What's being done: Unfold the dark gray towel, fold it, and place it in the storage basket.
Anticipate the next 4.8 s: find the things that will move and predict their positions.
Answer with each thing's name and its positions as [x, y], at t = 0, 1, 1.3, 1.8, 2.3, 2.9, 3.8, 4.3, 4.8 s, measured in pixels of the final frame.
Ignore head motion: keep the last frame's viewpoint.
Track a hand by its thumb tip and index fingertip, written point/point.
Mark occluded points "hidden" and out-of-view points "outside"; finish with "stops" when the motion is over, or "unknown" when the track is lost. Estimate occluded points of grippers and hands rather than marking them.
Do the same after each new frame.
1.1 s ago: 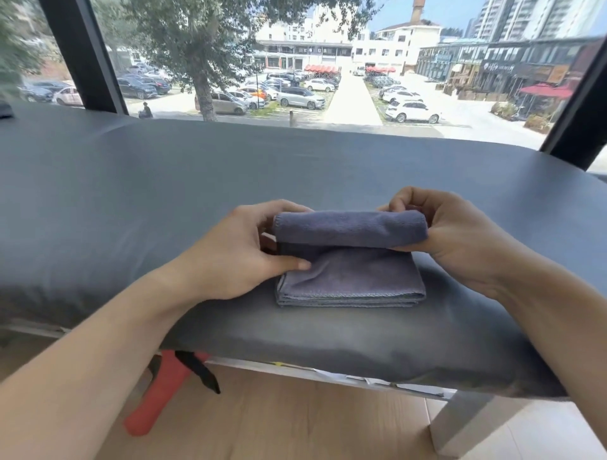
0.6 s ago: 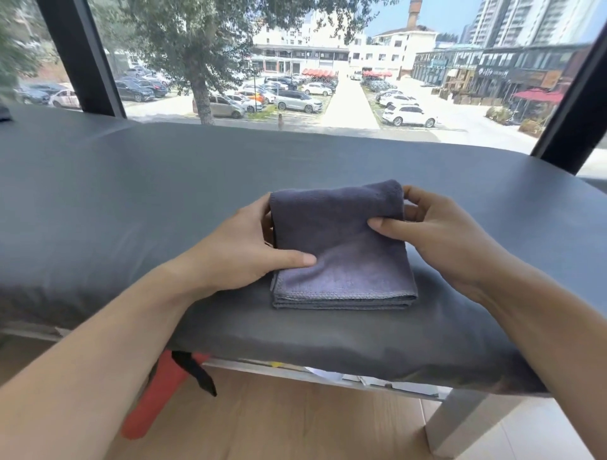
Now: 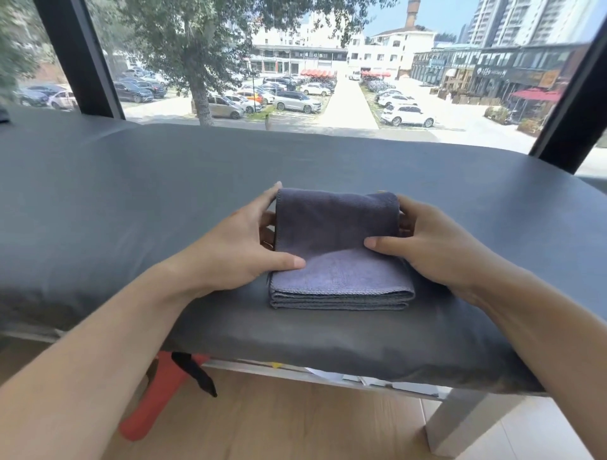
dark purple-gray towel: [340, 249] [344, 290] [343, 289] outside outside outside outside outside outside
left hand: [304, 264]/[284, 179] [313, 302]/[317, 251] [302, 298]/[303, 283] outside/[55, 392] outside outside outside outside outside
right hand: [367, 242]/[359, 211] [378, 318]/[364, 257] [382, 305]/[370, 277] outside outside outside outside outside outside

